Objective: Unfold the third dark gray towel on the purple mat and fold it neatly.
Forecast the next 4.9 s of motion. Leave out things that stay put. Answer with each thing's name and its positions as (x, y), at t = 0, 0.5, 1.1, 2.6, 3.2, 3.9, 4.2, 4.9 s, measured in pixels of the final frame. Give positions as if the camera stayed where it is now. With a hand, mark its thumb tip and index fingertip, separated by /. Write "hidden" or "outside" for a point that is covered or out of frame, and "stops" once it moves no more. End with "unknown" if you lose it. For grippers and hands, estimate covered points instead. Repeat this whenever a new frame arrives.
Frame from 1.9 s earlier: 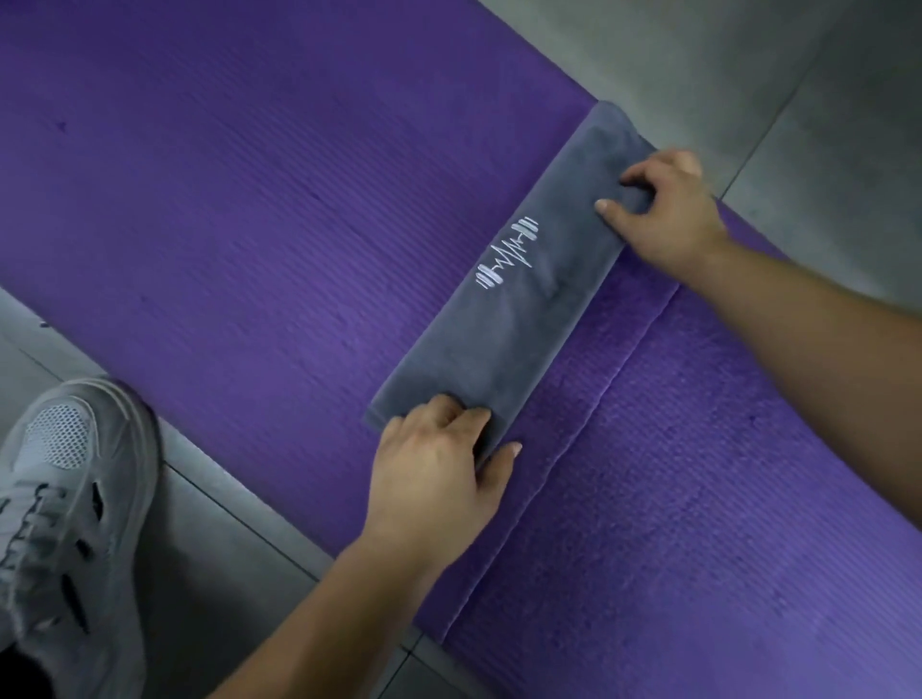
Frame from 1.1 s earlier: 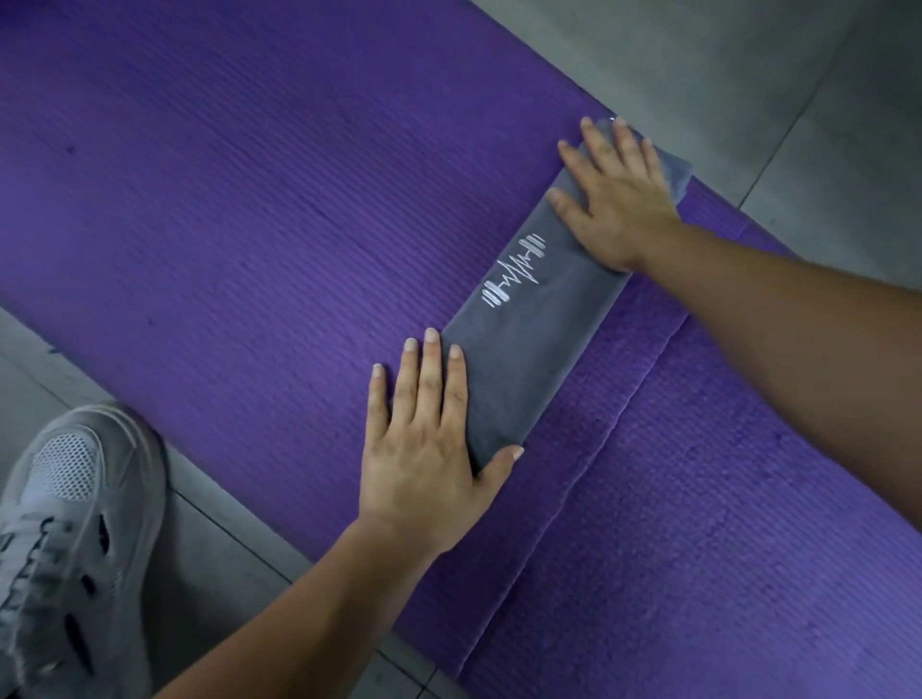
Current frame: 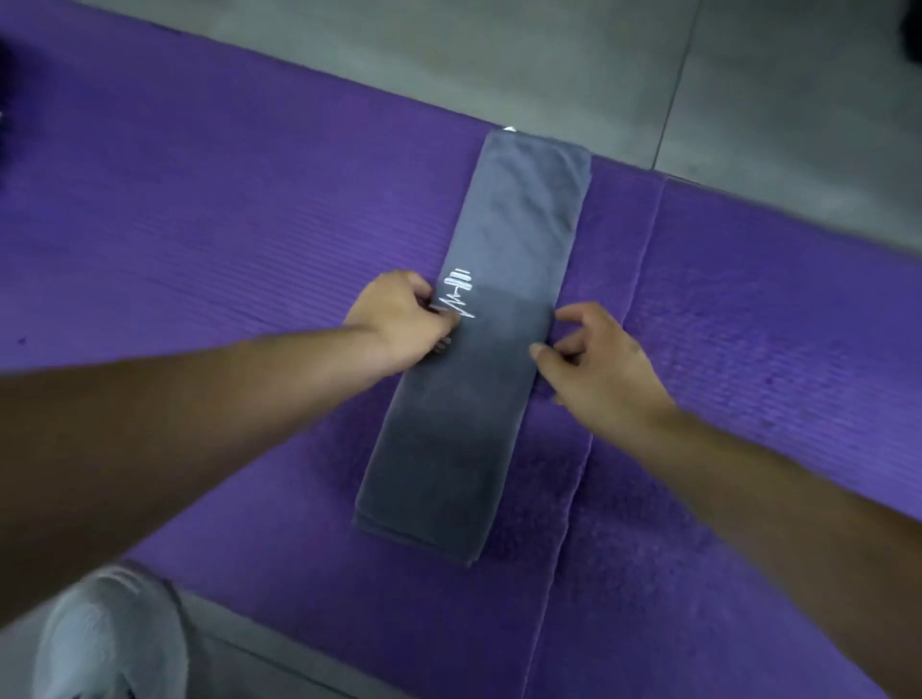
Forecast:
dark gray towel with white logo: (490, 334) (484, 330) (485, 318) (440, 412) (480, 338) (490, 362) (493, 353) (494, 350)
left hand: (458, 318)/(443, 325) (449, 316)/(445, 312) (456, 291)/(451, 274) (435, 299)/(411, 295) (472, 295)/(460, 297) (463, 411)/(452, 317) (473, 355)/(450, 292) (481, 264)/(468, 236)
right hand: (530, 347)/(549, 318) (512, 327)/(523, 339) (533, 301)/(514, 308) (509, 326)/(527, 323) (538, 271)/(566, 263) (473, 316)/(492, 250) (520, 285)/(534, 241) (558, 260)/(573, 260)

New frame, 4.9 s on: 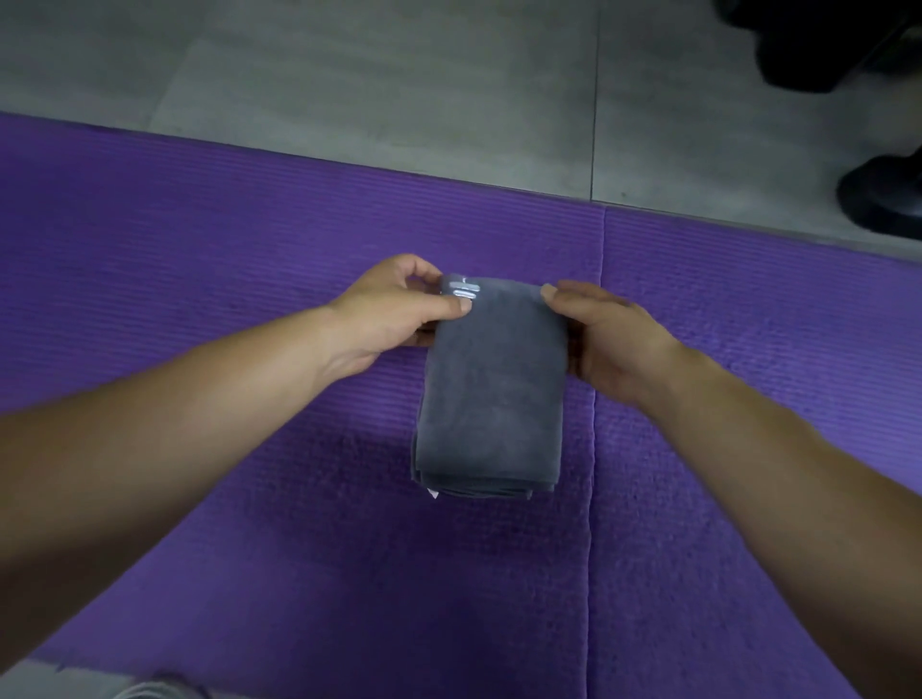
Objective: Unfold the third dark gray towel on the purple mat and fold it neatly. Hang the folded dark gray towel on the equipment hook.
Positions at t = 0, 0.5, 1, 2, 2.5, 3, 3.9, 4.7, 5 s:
dark gray towel with white logo: (493, 386) (478, 305) hidden hidden hidden hidden hidden hidden hidden
left hand: (468, 311)/(451, 287) (373, 320)/(393, 199) unknown
right hand: (537, 297)/(545, 292) (519, 344)/(531, 216) unknown

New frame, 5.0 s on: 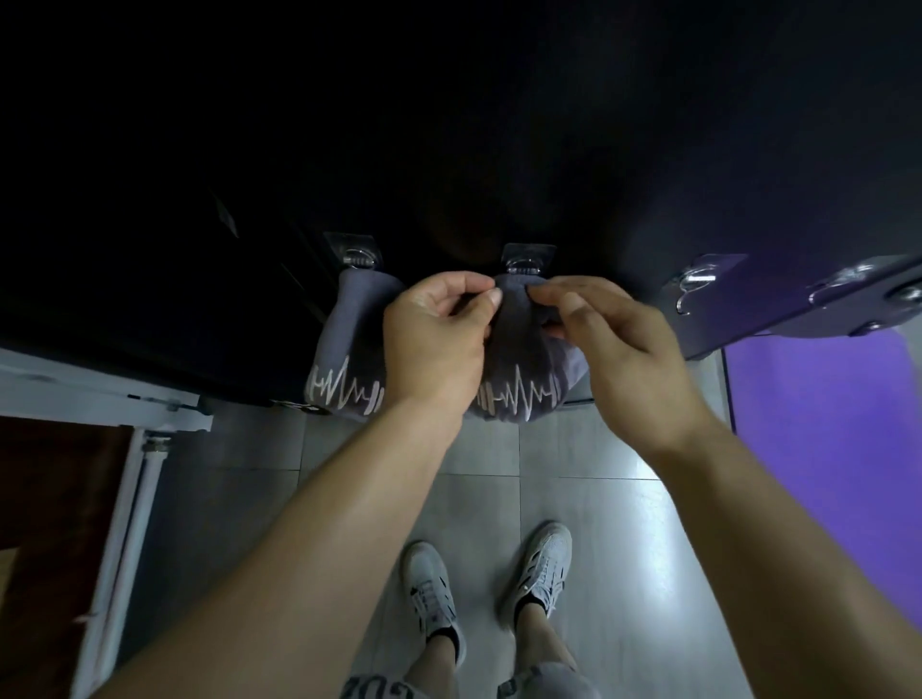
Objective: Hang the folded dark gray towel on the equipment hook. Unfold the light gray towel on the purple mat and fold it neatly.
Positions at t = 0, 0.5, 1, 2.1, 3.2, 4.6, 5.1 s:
dark gray towel with white logo: (521, 349) (531, 345) (527, 355) (548, 360) hidden hidden hidden
left hand: (493, 296)/(495, 286) (497, 303)/(504, 285) (509, 334)/(509, 288) (540, 350)/(525, 293) outside outside outside
right hand: (567, 297)/(531, 292) (555, 324)/(541, 295) (561, 333)/(534, 297) (619, 419)/(613, 384) outside outside outside

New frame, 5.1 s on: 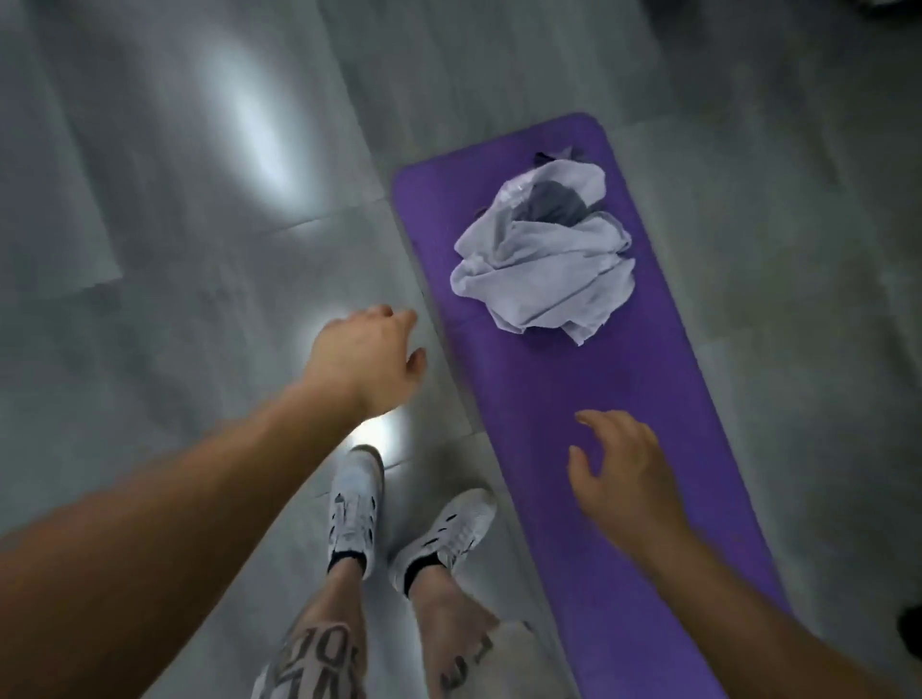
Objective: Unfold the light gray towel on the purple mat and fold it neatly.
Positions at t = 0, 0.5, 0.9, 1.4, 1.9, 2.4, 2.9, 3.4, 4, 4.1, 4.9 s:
light gray towel: (550, 281) (550, 281) (550, 281) (556, 275) (598, 265) (703, 388) (738, 616) (645, 570) (634, 570) (642, 572) (624, 557)
left hand: (423, 348)/(406, 327) (519, 268)/(510, 252) (525, 214)/(527, 203) (540, 241)/(554, 230) (608, 214)/(599, 200) (766, 345)/(753, 333) (772, 621)/(765, 608) (659, 583)/(640, 569) (680, 516)/(667, 530) (681, 531)/(671, 534) (603, 492)/(598, 480)
right hand: (575, 452)/(581, 422) (574, 364)/(585, 345) (545, 287)/(574, 274) (559, 264)/(572, 266) (624, 264)/(630, 270) (761, 406)/(768, 407) (775, 667)/(780, 663) (681, 606)/(682, 600) (677, 525)/(669, 524) (685, 535)/(679, 525) (666, 510)/(670, 518)

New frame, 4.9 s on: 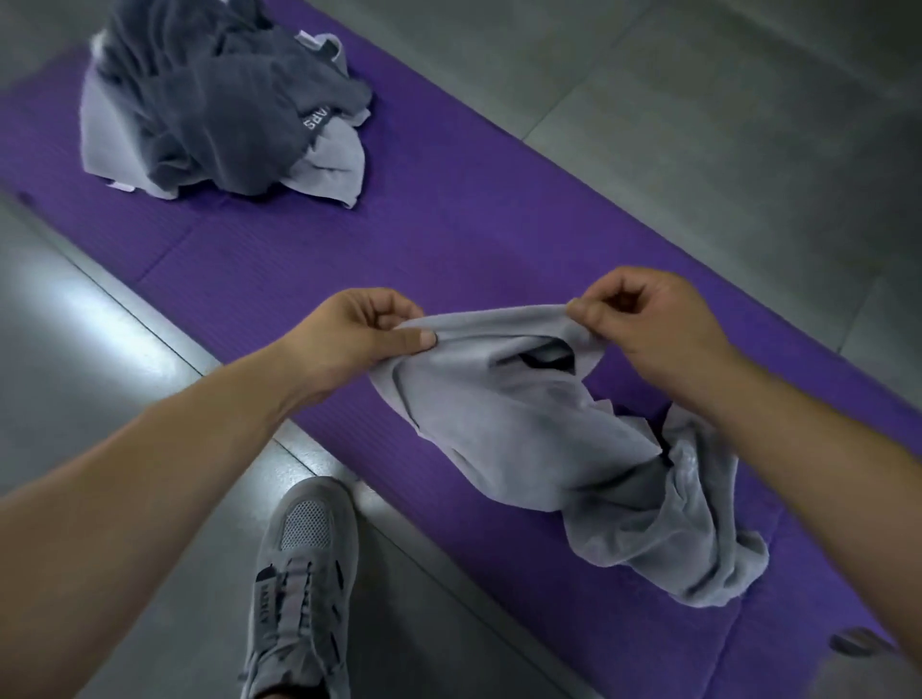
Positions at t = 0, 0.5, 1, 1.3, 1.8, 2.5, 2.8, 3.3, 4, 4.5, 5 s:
light gray towel: (576, 454) (559, 462) (542, 442) (543, 415) (557, 391) (538, 382) (546, 389) (517, 361) (479, 345) (489, 370) (493, 363)
left hand: (433, 341)/(428, 335) (397, 405)/(396, 411) (388, 406)/(391, 413) (399, 410)/(398, 413) (393, 435)/(388, 428) (356, 367)/(346, 383) (384, 364)/(372, 371) (274, 315)/(280, 321) (328, 294)/(315, 276) (553, 311)/(557, 314) (585, 323)/(590, 318)
right hand: (567, 302)/(580, 309) (532, 345)/(534, 355) (517, 290)/(521, 301) (561, 188)/(564, 196) (573, 152)/(573, 160) (538, 189)/(536, 206) (542, 248)/(551, 260) (545, 161)/(547, 179) (527, 227)/(534, 227) (585, 340)/(601, 343) (602, 340)/(604, 340)

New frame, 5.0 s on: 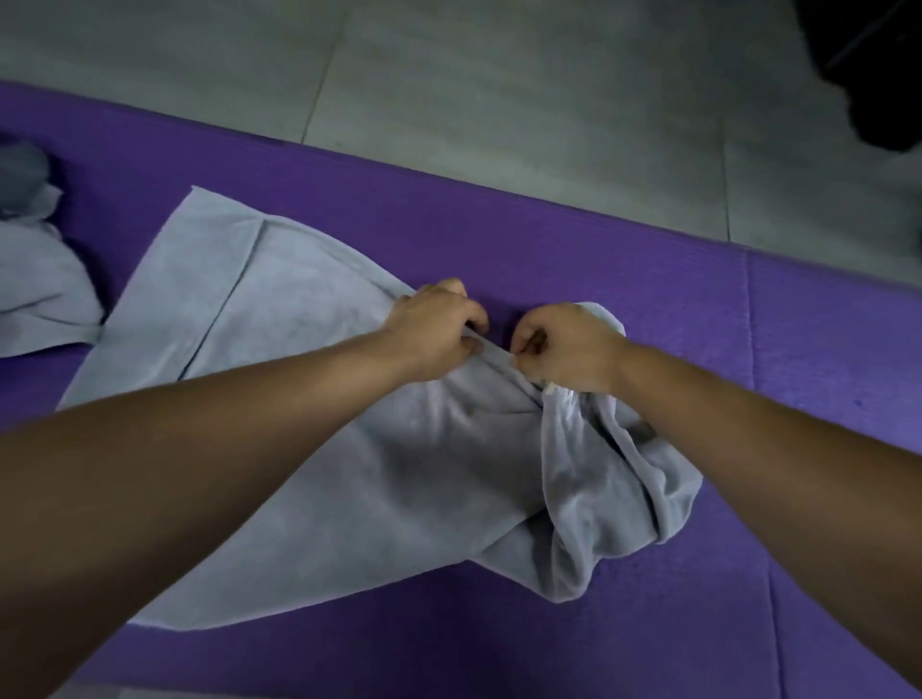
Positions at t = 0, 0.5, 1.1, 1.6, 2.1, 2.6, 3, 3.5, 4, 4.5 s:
light gray towel: (403, 447) (402, 438) (535, 457) (587, 473) (700, 482) (739, 476) (664, 471) (686, 434) (669, 428) (670, 442)
left hand: (484, 342)/(486, 330) (443, 287)/(437, 287) (672, 352)/(658, 345) (630, 375)/(629, 367) (885, 394)/(868, 394) (860, 379)/(852, 382) (836, 397)/(808, 378) (787, 490)/(764, 432) (794, 485)/(761, 425) (791, 499)/(758, 421)
right hand: (512, 357)/(515, 357) (589, 375)/(637, 380) (708, 343)/(703, 352) (883, 419)/outside outside/(907, 464) outside (915, 403)/(912, 398) (904, 515)/(899, 529) (908, 526)/(892, 557) outside

